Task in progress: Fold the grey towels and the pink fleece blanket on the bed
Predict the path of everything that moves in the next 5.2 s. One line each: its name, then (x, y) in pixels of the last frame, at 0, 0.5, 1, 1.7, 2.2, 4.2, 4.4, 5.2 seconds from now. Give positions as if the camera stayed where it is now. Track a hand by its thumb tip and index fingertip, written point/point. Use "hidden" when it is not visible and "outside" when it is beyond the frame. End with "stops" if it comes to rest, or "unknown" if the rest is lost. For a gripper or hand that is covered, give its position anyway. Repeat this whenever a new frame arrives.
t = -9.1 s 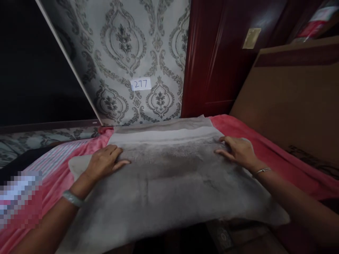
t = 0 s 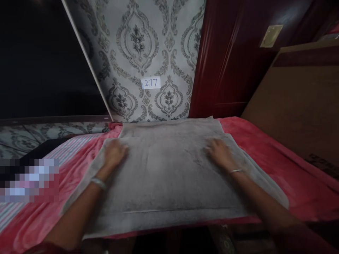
grey towel with woven band: (169, 175) (177, 174) (177, 174) (177, 174) (177, 174) (170, 175) (166, 170) (167, 174)
left hand: (125, 148)/(121, 146) (144, 150)/(142, 143) unknown
right hand: (208, 148)/(210, 142) (200, 148)/(200, 142) (207, 149)/(207, 143) (238, 191)/(236, 176) (243, 211)/(237, 191) (261, 206)/(245, 188) (237, 194)/(225, 182) (204, 172)/(199, 165)

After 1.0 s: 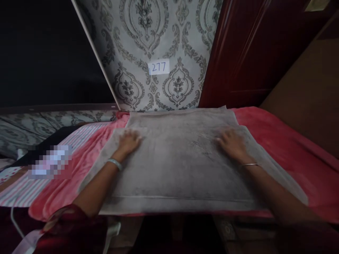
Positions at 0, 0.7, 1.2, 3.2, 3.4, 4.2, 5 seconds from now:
grey towel with woven band: (180, 162) (180, 162) (180, 162) (177, 164) (172, 159) (174, 163) (177, 159)
right hand: (217, 140)/(218, 133) (248, 183)/(247, 169) (252, 203)/(247, 183) (273, 200)/(256, 182) (247, 186)/(235, 174) (212, 163)/(207, 155) (197, 146)/(195, 136)

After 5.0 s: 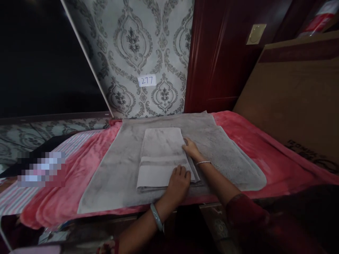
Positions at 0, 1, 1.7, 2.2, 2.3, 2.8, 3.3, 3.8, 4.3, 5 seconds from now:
grey towel with woven band: (164, 157) (163, 156) (163, 156) (163, 156) (163, 156) (163, 156) (163, 158) (163, 156) (162, 163) (162, 164)
left hand: (185, 179)/(189, 173) (162, 172)/(162, 158) (164, 170)/(161, 157) (170, 146)/(174, 142) (169, 141)/(173, 136) (166, 131)/(166, 129) (147, 146)/(146, 148) (150, 143)/(147, 137) (124, 153)/(119, 144) (160, 170)/(164, 160)
right hand: (183, 147)/(181, 138) (166, 139)/(169, 132) (165, 163)/(167, 150) (160, 178)/(155, 164) (160, 177)/(155, 163) (160, 176)/(155, 162) (161, 175)/(156, 163) (193, 165)/(190, 156) (224, 161)/(223, 154) (213, 165)/(209, 162)

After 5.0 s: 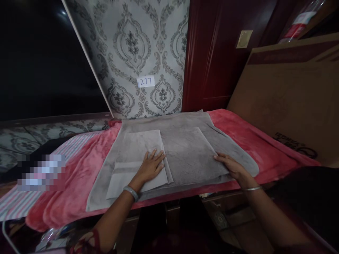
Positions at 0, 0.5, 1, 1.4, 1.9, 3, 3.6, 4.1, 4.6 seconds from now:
grey towel with woven band: (165, 159) (148, 162) (144, 162) (147, 162) stops
left hand: (163, 165)/(166, 156) (144, 143)/(150, 144) (143, 154)/(142, 143) (141, 155)/(144, 152) (129, 153)/(131, 155) (120, 181)/(119, 176) (140, 166)/(136, 154) (144, 171)/(139, 157) (146, 176)/(143, 161)
right hand: (212, 157)/(208, 155) (159, 144)/(155, 140) unknown

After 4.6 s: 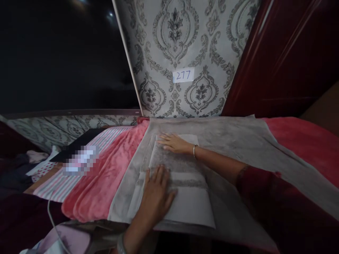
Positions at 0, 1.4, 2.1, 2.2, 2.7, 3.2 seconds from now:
left hand: (175, 194)/(173, 173) (190, 224)/(209, 209) (169, 208)/(167, 185) (171, 213)/(168, 188) (163, 214)/(160, 188) (149, 202)/(138, 173)
right hand: (162, 149)/(156, 143) (181, 151)/(176, 143) (157, 159)/(153, 151) (159, 155)/(155, 147) (167, 147)/(165, 138) (188, 210)/(179, 191)

